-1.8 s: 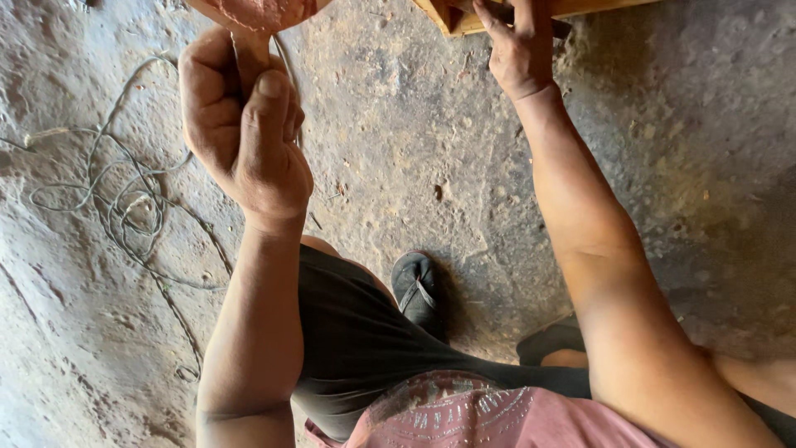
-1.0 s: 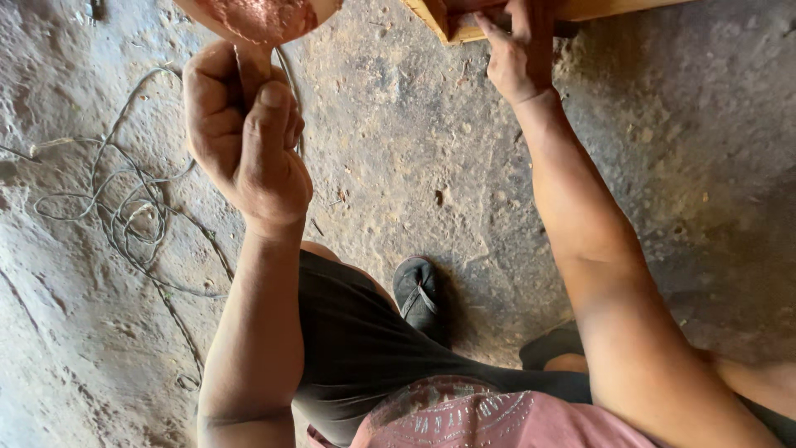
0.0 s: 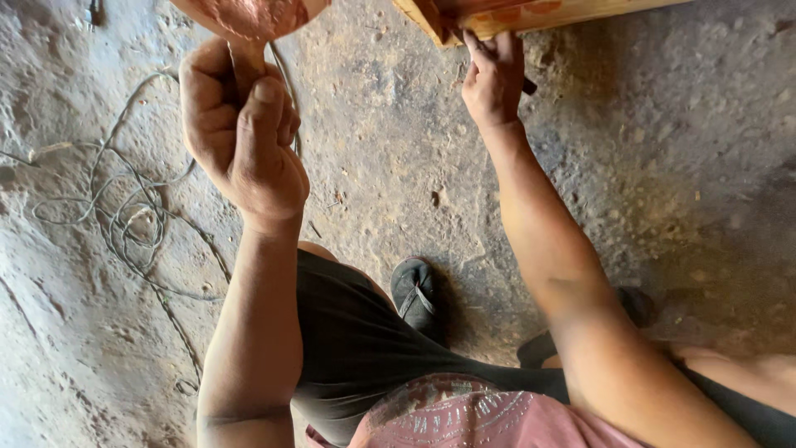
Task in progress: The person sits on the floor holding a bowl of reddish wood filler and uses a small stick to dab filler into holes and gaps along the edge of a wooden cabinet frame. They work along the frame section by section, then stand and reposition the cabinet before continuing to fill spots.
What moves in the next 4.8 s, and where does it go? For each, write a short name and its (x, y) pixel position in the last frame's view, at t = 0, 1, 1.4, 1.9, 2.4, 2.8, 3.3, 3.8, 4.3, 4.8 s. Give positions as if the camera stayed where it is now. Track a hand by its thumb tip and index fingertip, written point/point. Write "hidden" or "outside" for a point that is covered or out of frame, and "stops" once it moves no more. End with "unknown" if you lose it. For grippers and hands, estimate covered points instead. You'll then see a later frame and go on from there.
round paddle with reddish wood filler: (251, 11) (272, 17) (264, 16) (255, 32) (235, 12) (244, 13) outside outside outside outside
narrow putty knife: (485, 50) (468, 58) (493, 29) (494, 22) (471, 63) (451, 58) (447, 57) (443, 58) (458, 70) (450, 63)
left hand: (260, 84)/(252, 63) (271, 81)/(264, 60) (263, 86)/(253, 61) (255, 88)/(246, 65) (254, 92)/(241, 68) (258, 86)/(245, 65) (255, 91)/(241, 69) (271, 82)/(257, 60) (281, 76)/(271, 53) (259, 80)/(250, 64)
right hand: (472, 46)/(461, 13) (470, 54)/(459, 49) (498, 33)/(486, 16) (492, 18)/(473, 8) (474, 64)/(467, 66) (440, 39)/(436, 42) (435, 71)/(442, 41) (443, 64)/(443, 44) (450, 78)/(454, 60) (441, 66)/(440, 31)

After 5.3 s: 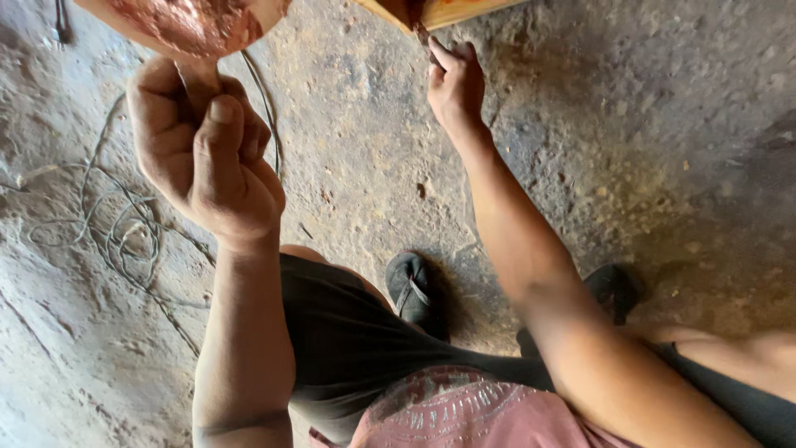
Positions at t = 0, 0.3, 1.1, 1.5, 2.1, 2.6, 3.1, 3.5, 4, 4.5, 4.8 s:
round paddle with reddish wood filler: (184, 16) (198, 20) (200, 41) (211, 29) outside outside outside outside outside outside hidden
narrow putty knife: (428, 47) (423, 41) (410, 9) (437, 27) outside outside outside outside outside outside hidden
left hand: (217, 102)/(203, 80) (217, 96)/(200, 71) (213, 107)/(203, 82) (225, 90)/(217, 73) (304, 18)/outside (280, 12)/outside (251, 71)/(244, 67) (278, 88)/(289, 77) outside outside outside
right hand: (424, 56)/(419, 20) (427, 46)/(420, 6) (424, 13)/(419, 3) (451, 38)/(446, 38) outside outside outside (436, 38)/(430, 37) outside outside unknown

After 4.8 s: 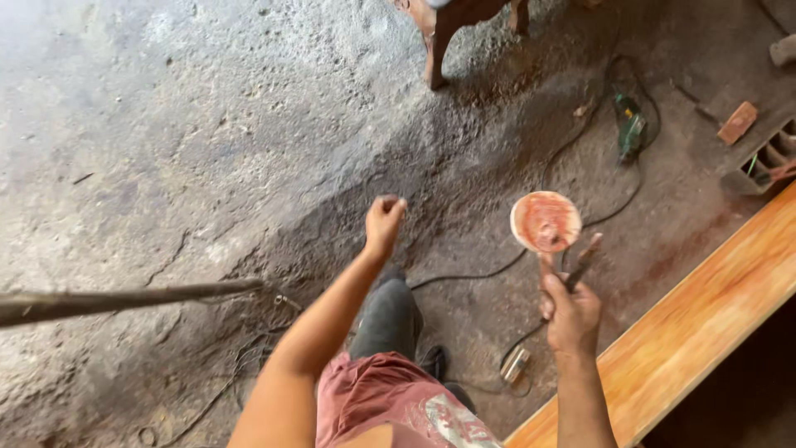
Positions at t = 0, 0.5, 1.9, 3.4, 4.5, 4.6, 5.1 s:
round paddle with reddish wood filler: (546, 221) (573, 173) outside outside outside outside outside
narrow putty knife: (581, 265) (603, 209) outside outside outside outside outside
left hand: (405, 197)/(402, 198) outside outside outside outside outside outside
right hand: (548, 281)/(547, 283) (576, 216)/(574, 214) outside outside outside outside outside

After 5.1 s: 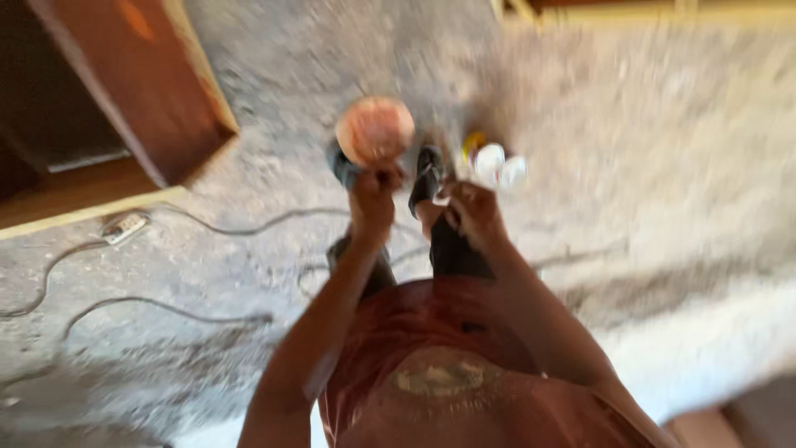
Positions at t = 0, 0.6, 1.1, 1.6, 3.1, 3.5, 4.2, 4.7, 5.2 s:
round paddle with reddish wood filler: (374, 131) (505, 147) (504, 150) (503, 145) (359, 105) outside outside outside (440, 197)
narrow putty knife: (445, 162) (519, 172) (507, 161) (516, 178) (498, 152) outside outside outside (410, 143)
small yellow can: (484, 156) (484, 156) (479, 145) (478, 148) (377, 150) outside outside outside hidden
blue-labelled tin can: (511, 172) (511, 172) (506, 169) (504, 181) (463, 182) outside outside outside hidden
left hand: (397, 177)/(400, 179) (502, 167)/(488, 140) (500, 168)/(481, 141) (494, 161)/(482, 140) (389, 167)/(326, 134) outside outside (338, 0)/(323, 4) (481, 229)/(470, 229)
right hand: (448, 192)/(445, 198) (489, 186)/(516, 177) (467, 177)/(517, 167) (479, 188)/(518, 187) (456, 191)/(507, 157) outside outside outside (425, 138)/(417, 132)

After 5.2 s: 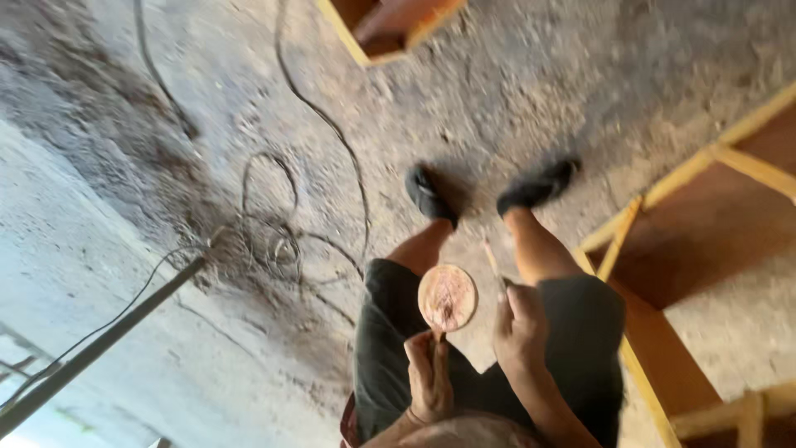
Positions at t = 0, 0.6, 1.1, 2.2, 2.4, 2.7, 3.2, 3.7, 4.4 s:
round paddle with reddish wood filler: (446, 297) (419, 200) (305, 77) (331, 104) (343, 106) (316, 55) (312, 56) (319, 52) (331, 31)
narrow putty knife: (498, 271) (505, 171) (428, 47) (426, 15) (435, 19) outside outside outside outside
left hand: (439, 349)/(433, 338) (429, 243)/(426, 234) (325, 86)/(325, 88) (351, 149)/(352, 146) (357, 150)/(356, 146) (341, 105)/(343, 97) (333, 105)/(338, 100) (333, 95)/(340, 94) (339, 71)/(345, 69)
right hand: (508, 285)/(509, 274) (515, 189)/(514, 178) (422, 46)/(422, 42) (428, 16)/(398, 12) (432, 24)/(405, 18) outside outside outside outside

